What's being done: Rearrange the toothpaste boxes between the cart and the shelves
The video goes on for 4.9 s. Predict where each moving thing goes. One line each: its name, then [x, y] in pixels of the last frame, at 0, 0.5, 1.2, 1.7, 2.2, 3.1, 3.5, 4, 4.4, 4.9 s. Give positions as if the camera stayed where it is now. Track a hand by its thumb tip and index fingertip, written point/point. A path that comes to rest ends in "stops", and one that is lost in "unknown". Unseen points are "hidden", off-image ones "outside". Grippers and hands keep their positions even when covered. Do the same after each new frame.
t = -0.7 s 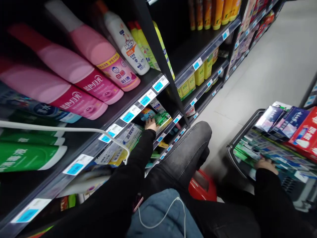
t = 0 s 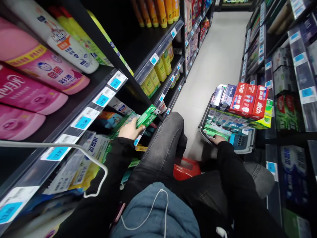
green toothpaste box: [146, 118] [186, 119] [211, 120] [217, 133] [215, 133] hidden hidden hidden hidden hidden
green toothpaste box: [122, 127] [122, 127] [122, 127] [122, 127] [122, 127] [129, 126] [128, 123] [126, 120] [134, 119] [192, 128]
left hand: [145, 126]/[139, 120] [186, 110]/[199, 114] [195, 130]/[189, 116] [173, 123]/[164, 116] [172, 123]/[164, 117] [133, 128]/[127, 122] unknown
right hand: [209, 139]/[213, 139] [210, 137]/[212, 137] [217, 131]/[219, 124] [222, 135]/[219, 134] [220, 134]/[220, 134] unknown

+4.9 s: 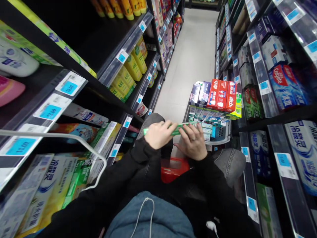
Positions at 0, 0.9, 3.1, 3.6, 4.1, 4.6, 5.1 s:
green toothpaste box: [173, 130] [199, 123] [197, 131] [197, 131] hidden hidden hidden
green toothpaste box: hidden [103, 135] [99, 142] [94, 132] [149, 122] [200, 129] [198, 125]
left hand: [172, 133]/[175, 124] [151, 134]/[140, 125] [101, 138]/[98, 140] [98, 141]/[88, 142] [140, 132]/[138, 122] [159, 137]/[153, 123] [150, 133]/[141, 125]
right hand: [179, 141]/[181, 128] [202, 126]/[203, 122] unknown

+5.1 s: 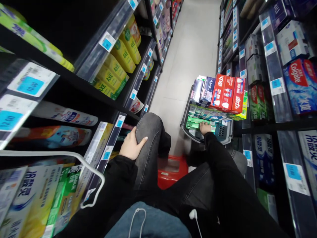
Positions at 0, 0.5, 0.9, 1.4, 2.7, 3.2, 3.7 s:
blue and white toothpaste box: [198, 90] [198, 90] [198, 90] [198, 88] [226, 122] hidden hidden
right hand: [203, 126]/[201, 125] [195, 126]/[194, 125] [183, 122]/[183, 121] [190, 98]/[192, 90] [221, 126]/[227, 126] unknown

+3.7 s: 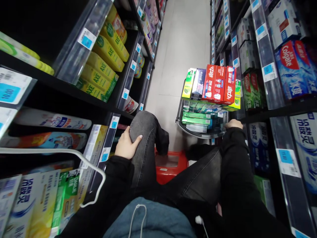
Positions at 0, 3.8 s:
right hand: [223, 126]/[226, 125] [207, 97]/[199, 105]

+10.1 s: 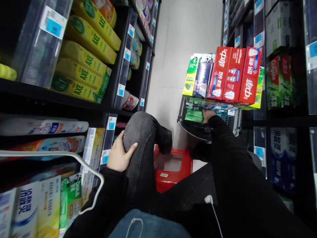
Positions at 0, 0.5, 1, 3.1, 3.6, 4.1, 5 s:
right hand: [202, 125]/[203, 113] [201, 124]/[201, 110] [196, 124]/[200, 116] [203, 129]/[206, 130] [194, 130]/[195, 128] [198, 129]/[199, 130] unknown

